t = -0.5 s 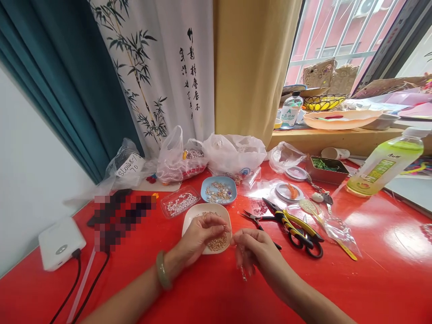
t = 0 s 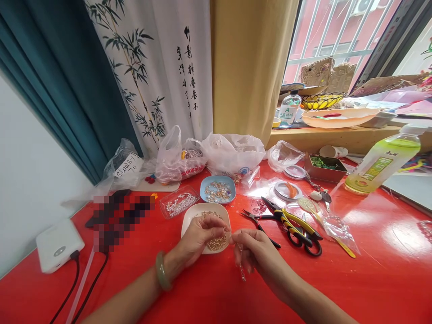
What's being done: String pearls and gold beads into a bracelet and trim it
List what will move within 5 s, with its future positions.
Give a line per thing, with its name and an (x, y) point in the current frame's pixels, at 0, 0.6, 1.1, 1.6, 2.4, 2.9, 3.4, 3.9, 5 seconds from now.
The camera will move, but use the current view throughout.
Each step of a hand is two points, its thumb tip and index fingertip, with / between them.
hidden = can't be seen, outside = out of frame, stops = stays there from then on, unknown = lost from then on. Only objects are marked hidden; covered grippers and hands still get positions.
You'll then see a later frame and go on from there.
pearl and gold bead bracelet: (242, 267) (240, 269) (236, 270) (230, 262) (231, 266) (233, 266) (229, 267) (228, 281) (204, 263)
left hand: (227, 232)/(225, 228) (228, 234)/(226, 230) (230, 237)/(229, 236) (229, 234)/(227, 234) (230, 242)/(230, 243) (231, 244)/(228, 244) (231, 253)/(227, 248) (228, 266)/(231, 259) (210, 226)/(208, 228)
right hand: (233, 235)/(231, 246) (229, 234)/(231, 246) (227, 234)/(229, 249) (228, 236)/(227, 229) (230, 232)/(234, 244) (228, 235)/(235, 243) (237, 226)/(243, 238) (237, 222)/(242, 234) (241, 226)/(237, 229)

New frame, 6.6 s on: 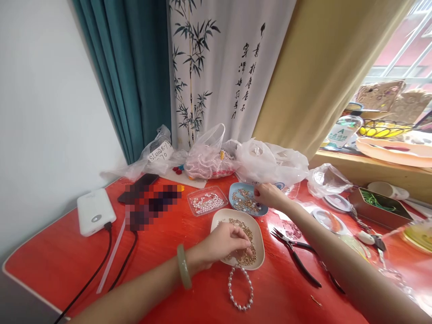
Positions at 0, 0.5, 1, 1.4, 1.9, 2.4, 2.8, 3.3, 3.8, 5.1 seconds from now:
pearl and gold bead bracelet: (240, 288) (240, 289) (242, 290) (242, 290) (242, 290) (240, 290) (240, 290) (246, 293) stops
left hand: (254, 245)/(250, 247) (237, 223)/(242, 220) (252, 217)/(253, 216) (253, 217)/(253, 221) (243, 227)/(245, 230) (232, 232)/(233, 235) (230, 231)/(231, 236) (250, 230)/(246, 224) (255, 235)/(250, 227) (253, 232)/(248, 212)
right hand: (259, 197)/(256, 198) (260, 205)/(258, 209) (259, 216)/(259, 220) (258, 220)/(256, 223) (260, 231)/(258, 237) (258, 238)/(255, 241) (256, 238)/(253, 243) (258, 238)/(257, 245) stops

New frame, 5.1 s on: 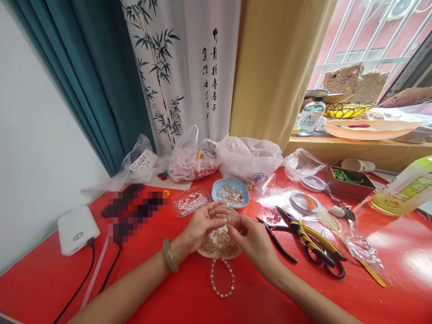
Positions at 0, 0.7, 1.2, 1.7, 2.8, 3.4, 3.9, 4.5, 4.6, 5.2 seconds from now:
pearl and gold bead bracelet: (222, 278) (221, 278) (220, 277) (220, 281) (196, 259) (196, 266) (198, 265) (192, 265) (186, 264) (179, 269)
left hand: (226, 222)/(224, 204) (227, 224)/(225, 207) (224, 226)/(223, 215) (221, 256)/(219, 256) (217, 239)/(221, 237) (222, 244)/(225, 242) (219, 240)/(224, 238) (222, 246)/(227, 245) (222, 244)/(226, 244) (224, 249)/(226, 245)
right hand: (231, 226)/(231, 234) (232, 226)/(232, 229) (232, 226)/(225, 228) (236, 235)/(233, 236) (227, 255)/(226, 255) (228, 256)/(227, 254) (231, 262)/(229, 258) (234, 256)/(232, 253) (234, 254)/(232, 251) (228, 255)/(231, 253)

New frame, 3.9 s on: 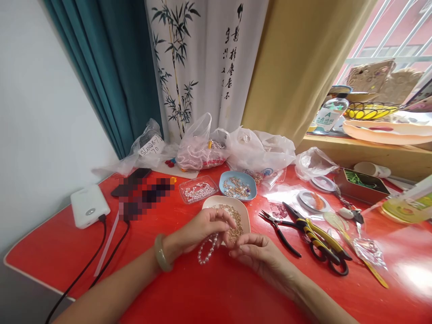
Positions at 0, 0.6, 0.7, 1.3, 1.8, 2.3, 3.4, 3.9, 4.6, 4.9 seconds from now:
pearl and gold bead bracelet: (208, 249) (202, 248) (196, 247) (189, 251) (189, 253) hidden (191, 254) hidden hidden hidden
left hand: (230, 228)/(234, 227) (232, 234)/(236, 233) (232, 232)/(235, 232) (234, 237)/(234, 234) (231, 238)/(233, 235) (231, 240)/(235, 237) (234, 236)/(233, 230) (236, 237)/(240, 232) (236, 235)/(246, 238) (245, 247)/(249, 250)
right hand: (241, 250)/(239, 246) (244, 244)/(242, 242) (244, 243)/(242, 240) (238, 243)/(240, 242) (234, 244)/(237, 245) (234, 244)/(237, 245) (233, 242)/(236, 243) (239, 238)/(238, 229) (241, 235)/(242, 245) (245, 232)/(247, 244)

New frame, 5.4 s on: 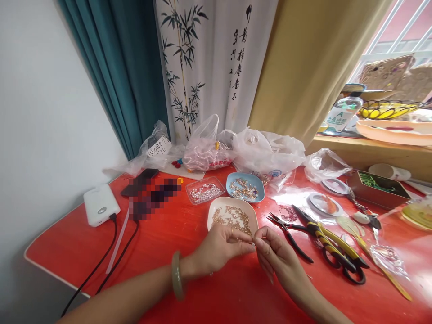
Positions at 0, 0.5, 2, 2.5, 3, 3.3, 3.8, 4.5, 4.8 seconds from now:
pearl and gold bead bracelet: (211, 274) hidden hidden hidden hidden (210, 255) (209, 257) (210, 259) hidden
black-handled needle-nose pliers: (288, 231) (288, 231) (261, 232) (264, 236) (259, 232) (264, 234) (262, 240) (262, 236) (266, 241)
left hand: (257, 247)/(263, 247) (254, 244)/(261, 252) (239, 220)/(244, 217) (240, 221)/(244, 226) (242, 221)/(249, 225) (238, 216)/(244, 214) (241, 220)/(246, 218) (242, 220)/(248, 226) (242, 221)/(247, 228)
right hand: (257, 236)/(258, 248) (257, 233)/(256, 243) (269, 248)/(259, 247) (267, 246)/(251, 234) (272, 240)/(260, 225) (267, 244)/(253, 237) (271, 241)/(254, 250) (264, 242)/(260, 256) (270, 249)/(257, 239)

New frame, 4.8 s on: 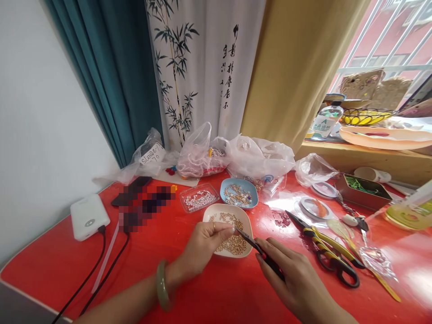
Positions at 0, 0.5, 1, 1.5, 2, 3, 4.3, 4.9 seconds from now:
left hand: (234, 229)/(239, 236) (235, 236)/(242, 235) (237, 241)/(239, 245) (237, 239)/(240, 243) (234, 234)/(237, 233) (234, 236)/(240, 234) stops
right hand: (262, 257)/(250, 246) (264, 260)/(252, 247) (267, 265)/(253, 247) (264, 262)/(254, 247) (264, 256)/(252, 239) (266, 259)/(254, 244) stops

